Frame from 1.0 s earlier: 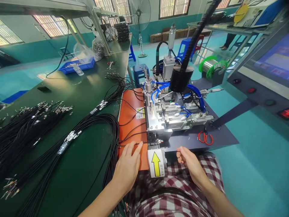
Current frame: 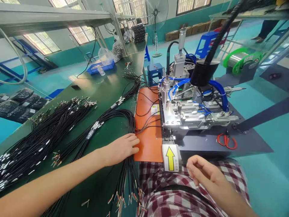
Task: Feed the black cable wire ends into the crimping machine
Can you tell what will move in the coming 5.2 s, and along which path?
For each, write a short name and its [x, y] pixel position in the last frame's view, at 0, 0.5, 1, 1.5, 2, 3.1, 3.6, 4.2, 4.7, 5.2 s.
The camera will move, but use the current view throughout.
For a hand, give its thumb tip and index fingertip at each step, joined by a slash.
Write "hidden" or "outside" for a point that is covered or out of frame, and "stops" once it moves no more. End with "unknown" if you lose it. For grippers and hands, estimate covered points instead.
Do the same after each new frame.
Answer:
black cable with stripped wire ends: hidden [135, 156] [157, 140] [165, 136] [145, 134] [145, 135] stops
left hand: [133, 151]/[132, 156] [137, 156]/[136, 160] [155, 141]/[156, 144] [173, 140]/[174, 139] [173, 136]/[174, 135] [174, 138]/[171, 141] [177, 145]/[173, 147] [177, 138]/[172, 143] [176, 139]/[171, 143] [173, 141]/[175, 143]
right hand: [188, 165]/[191, 176] [173, 163]/[176, 172] [176, 137]/[177, 140] [181, 134]/[180, 138] [176, 137]/[177, 139] [175, 138]/[177, 142] [175, 140]/[177, 145] [176, 140]/[178, 146] [176, 140]/[175, 143] [175, 136]/[179, 144]

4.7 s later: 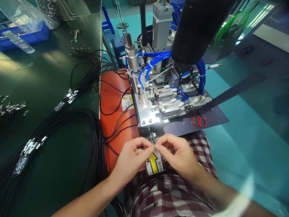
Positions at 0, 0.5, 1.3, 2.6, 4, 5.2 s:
left hand: [157, 146]/[151, 151] [154, 148]/[157, 150] [144, 141]/[153, 136] stops
right hand: [157, 146]/[157, 149] [156, 143]/[161, 151] [157, 132]/[160, 137] [158, 134]/[159, 137] [158, 133]/[159, 137] [159, 132]/[158, 135]

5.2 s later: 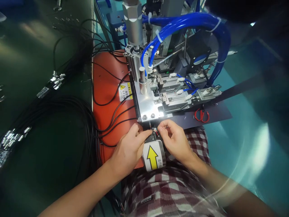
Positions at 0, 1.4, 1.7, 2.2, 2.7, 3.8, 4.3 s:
left hand: [144, 137]/[152, 131] [143, 138]/[153, 132] [143, 137]/[152, 132] [145, 138]/[153, 132] [144, 137]/[152, 131] [140, 141]/[150, 131] [140, 141]/[150, 132]

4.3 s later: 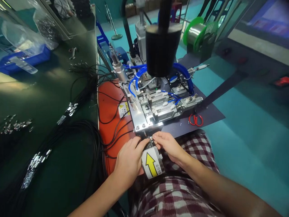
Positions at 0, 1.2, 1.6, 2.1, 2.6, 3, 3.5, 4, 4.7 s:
black cable with stripped wire ends: [112, 158] [123, 136] stops
black cable with stripped wire ends: hidden hidden hidden [108, 192] [115, 182] [140, 160] [115, 159] [115, 159] [116, 157]
left hand: [139, 149]/[147, 141] [129, 154]/[131, 141] [117, 171]/[124, 172] [111, 185]/[116, 190] [112, 177]/[114, 182] [140, 162]/[143, 157] [155, 153]/[158, 155] [151, 151]/[155, 140] [154, 151]/[154, 143]
right hand: [151, 134]/[156, 142] [171, 141]/[168, 144] [183, 146]/[179, 147] [173, 173]/[172, 177] [155, 170]/[152, 170] [152, 158]/[152, 158] [158, 147]/[156, 148] [156, 143]/[158, 148] [156, 146]/[160, 152]

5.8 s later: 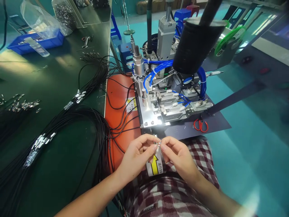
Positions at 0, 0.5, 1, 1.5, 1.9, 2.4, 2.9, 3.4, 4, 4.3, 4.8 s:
left hand: [161, 145]/[160, 144] [159, 143]/[155, 148] [159, 144]/[155, 148] [164, 157]/[157, 157] [161, 148]/[154, 151] [159, 146]/[153, 149] [159, 146]/[153, 148] [157, 144]/[152, 148] [157, 144]/[154, 148] [157, 144]/[153, 148] [159, 145]/[152, 148]

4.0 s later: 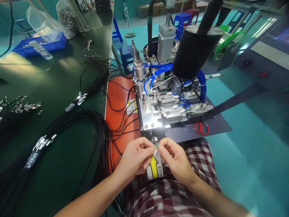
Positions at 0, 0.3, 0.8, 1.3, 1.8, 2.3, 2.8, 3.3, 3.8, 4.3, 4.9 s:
left hand: [158, 147]/[154, 151] [157, 147]/[153, 151] [159, 148]/[153, 151] [159, 151]/[154, 153] [159, 151]/[154, 153] [159, 151]/[154, 154] [160, 151]/[155, 154] [156, 149]/[157, 150] [148, 143]/[157, 140] stops
right hand: [159, 146]/[160, 153] [159, 145]/[160, 150] [158, 146]/[159, 152] [158, 147]/[157, 149] [160, 145]/[161, 152] [158, 148]/[162, 153] [159, 149]/[161, 152] [161, 143]/[163, 149] [159, 136]/[161, 141] stops

